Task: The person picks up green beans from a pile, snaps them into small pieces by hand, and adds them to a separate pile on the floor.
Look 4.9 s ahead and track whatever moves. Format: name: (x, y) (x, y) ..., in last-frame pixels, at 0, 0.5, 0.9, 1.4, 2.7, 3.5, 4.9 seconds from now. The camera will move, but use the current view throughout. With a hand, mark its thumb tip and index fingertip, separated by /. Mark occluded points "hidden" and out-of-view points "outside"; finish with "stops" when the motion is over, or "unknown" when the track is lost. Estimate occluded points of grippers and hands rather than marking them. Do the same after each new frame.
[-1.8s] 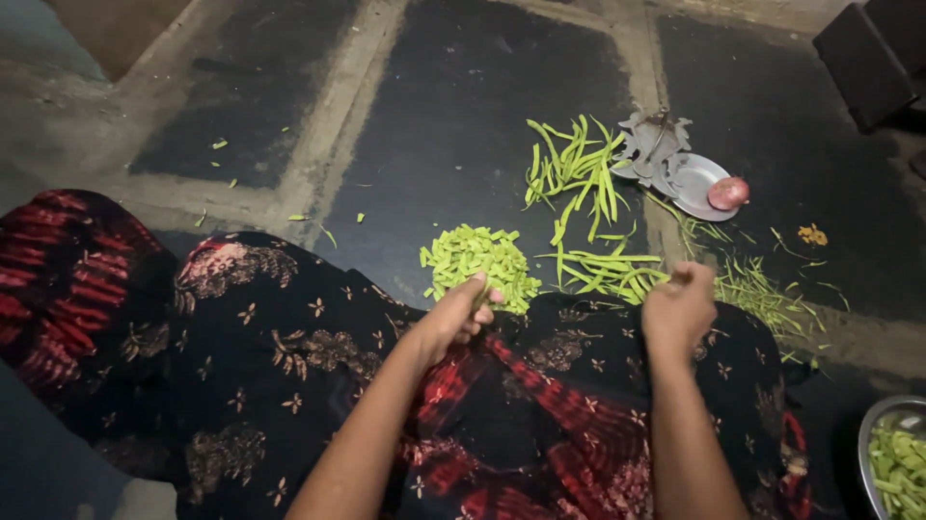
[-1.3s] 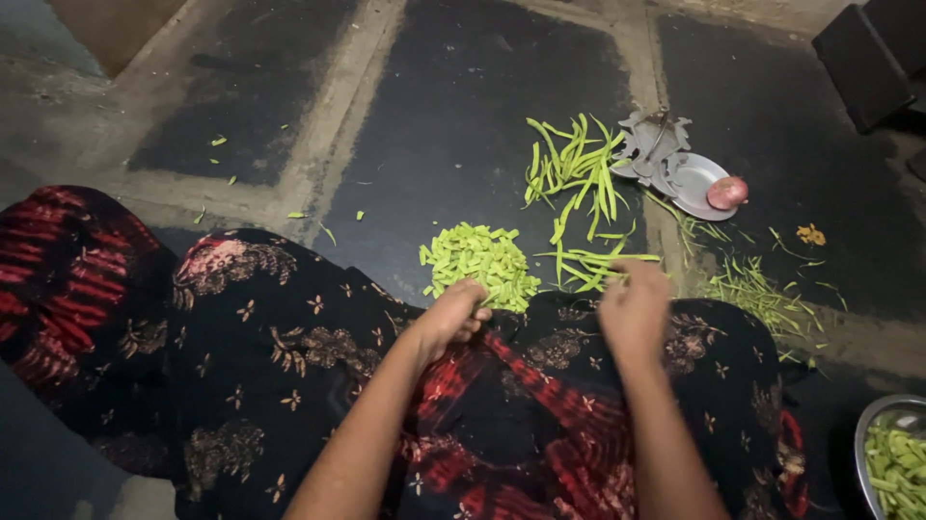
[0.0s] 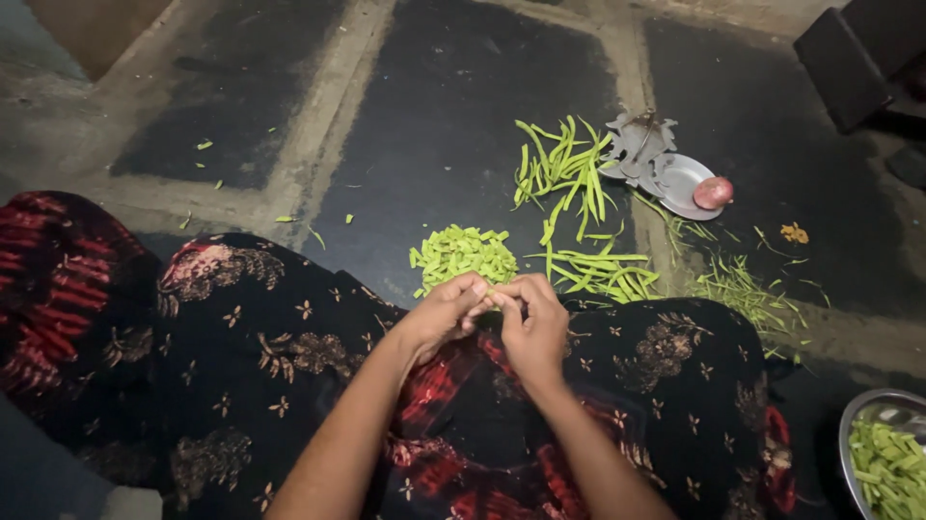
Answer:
left hand: (485, 283)/(488, 301) (489, 284)/(494, 303) (484, 286)/(485, 307) (480, 284)/(484, 305) (476, 294)/(482, 309) (491, 281)/(491, 308) (469, 268)/(474, 302)
right hand: (503, 296)/(502, 289) (515, 287)/(508, 282) (544, 275)/(541, 263) (493, 297)/(495, 290) (486, 309)/(486, 298) (523, 283)/(517, 277) (510, 290)/(507, 289)

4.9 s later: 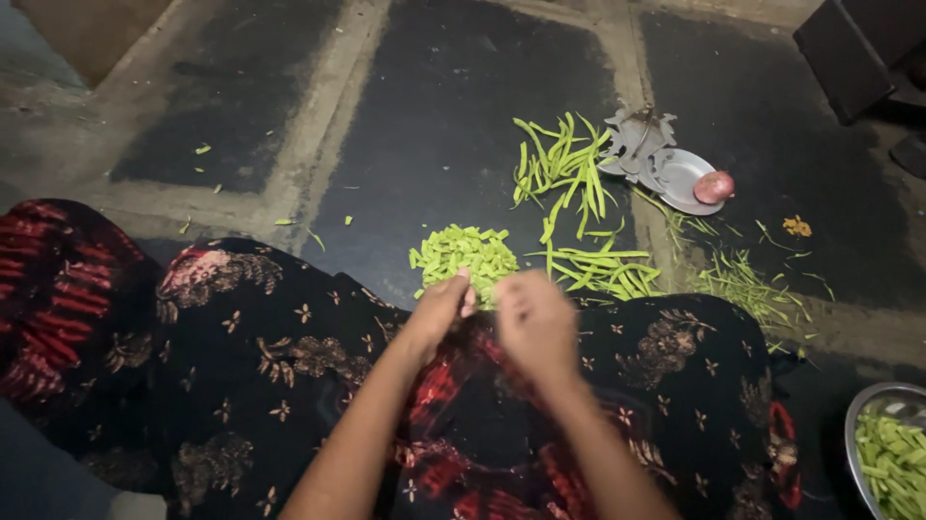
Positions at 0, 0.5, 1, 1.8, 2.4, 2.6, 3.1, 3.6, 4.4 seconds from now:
green bean: hidden hidden hidden (593, 262) (532, 280) (505, 291) (502, 286) (497, 287) (482, 297)
left hand: (464, 268)/(470, 302) (465, 268)/(463, 281) (472, 268)/(463, 256) (468, 271)/(467, 261) (498, 290)/(479, 261) (505, 317)/(488, 274) (492, 296)/(486, 283) (486, 291)/(489, 280) (477, 278)/(486, 279)
right hand: (505, 288)/(502, 287) (651, 244)/(661, 242) (575, 253)/(570, 241) (606, 239)/(615, 230) (551, 256)/(559, 236) (521, 280)/(517, 271) (529, 274)/(522, 285) (514, 282)/(508, 289) (491, 303)/(484, 304)

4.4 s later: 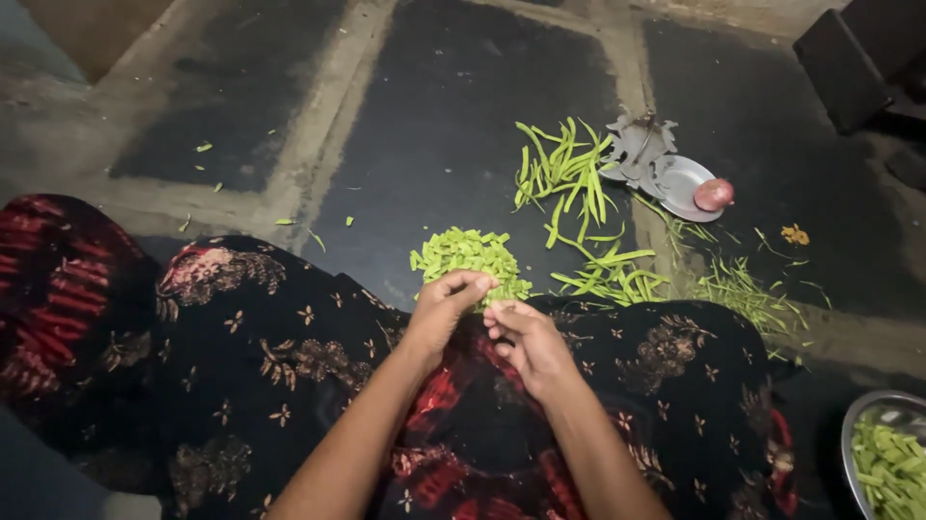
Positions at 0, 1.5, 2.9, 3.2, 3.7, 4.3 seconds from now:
left hand: (483, 281)/(493, 282) (495, 287)/(499, 312) (471, 281)/(484, 301) (484, 293)/(489, 305) (499, 314)/(492, 289) (495, 306)/(493, 312)
right hand: (497, 307)/(490, 307) (511, 299)/(508, 291) (507, 293)/(507, 291) (667, 269)/(688, 257) (505, 308)/(502, 295) (503, 310)/(502, 303)

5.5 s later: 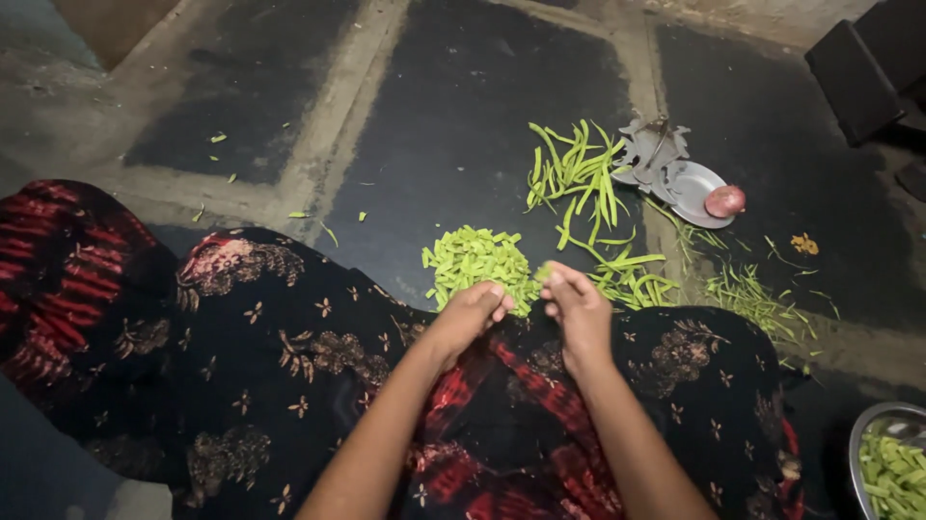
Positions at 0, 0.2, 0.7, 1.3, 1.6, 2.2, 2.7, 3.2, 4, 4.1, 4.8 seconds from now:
left hand: (501, 290)/(510, 307) (499, 286)/(503, 299) (489, 283)/(495, 293) (475, 286)/(477, 284) (483, 297)/(486, 289) (506, 292)/(503, 317) (504, 282)/(502, 312) (507, 285)/(506, 313) (489, 283)/(502, 299) (489, 286)/(499, 299) (512, 296)/(512, 318)
right hand: (555, 279)/(550, 270) (524, 286)/(521, 273) (493, 308)/(501, 309) (644, 278)/(654, 265) (571, 287)/(568, 258) (514, 306)/(516, 301) (554, 285)/(550, 279) (521, 293)/(523, 291) (664, 286)/(694, 253) (588, 297)/(591, 261) (524, 309)/(522, 300)

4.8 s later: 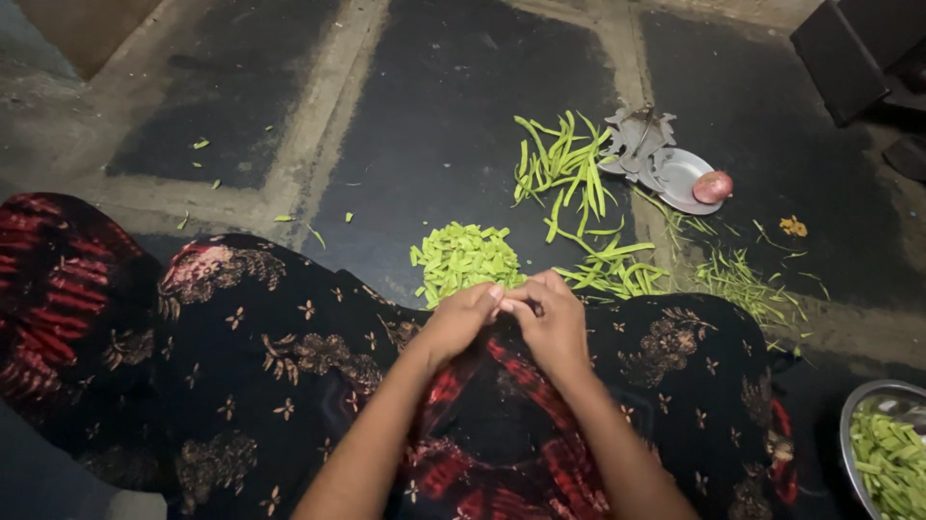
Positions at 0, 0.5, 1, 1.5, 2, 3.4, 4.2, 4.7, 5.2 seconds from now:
long green bean: (628, 248) (628, 248) (628, 248) (628, 248) (628, 248) (628, 248) (634, 251) (637, 253) (485, 316)
left hand: (498, 290)/(499, 312) (490, 277)/(493, 303) (496, 285)/(496, 310) (484, 278)/(487, 302) (480, 276)/(484, 300) (473, 274)/(485, 281) (484, 277)/(483, 278) (476, 273)/(479, 276) (470, 265)/(483, 279)
right hand: (510, 303)/(507, 294) (507, 289)/(504, 284) (535, 283)/(533, 281) (521, 277)/(517, 263) (490, 301)/(492, 299) (496, 296)/(485, 263) (634, 269)/(625, 247) (644, 257)/(642, 248) (493, 299)/(490, 292)

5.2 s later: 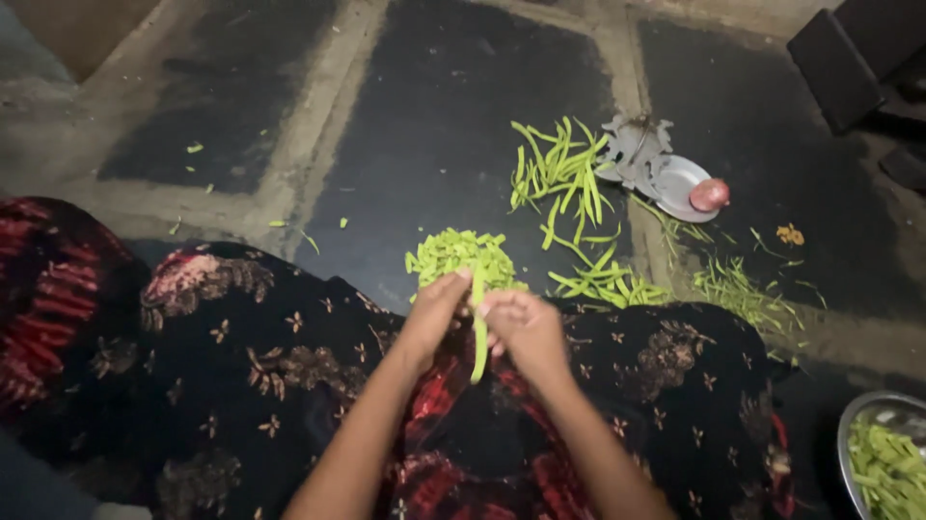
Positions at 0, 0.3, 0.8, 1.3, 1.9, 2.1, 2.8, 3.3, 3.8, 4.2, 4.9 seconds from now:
long green bean: (479, 326) (454, 339) (462, 347) (449, 341) (462, 340) (465, 346) (488, 317) (504, 295) (500, 296) (493, 292) (453, 325)
left hand: (465, 273)/(479, 286) (476, 287)/(487, 300) (497, 307)/(499, 326) (474, 290)/(481, 305) (493, 291)/(511, 319) (495, 309)/(513, 324) (503, 315)/(502, 313) (500, 292)/(501, 312) (497, 291)/(503, 310) (490, 288)/(495, 308) (463, 275)/(477, 293)
right hand: (488, 308)/(485, 300) (507, 301)/(495, 299) (508, 301)/(508, 304) (487, 301)/(492, 302) (656, 272)/(697, 256) (545, 299)/(545, 283) (518, 315)/(512, 302) (513, 298)/(508, 297) (545, 270)/(543, 267) (506, 297)/(506, 280) (468, 342)/(472, 341)

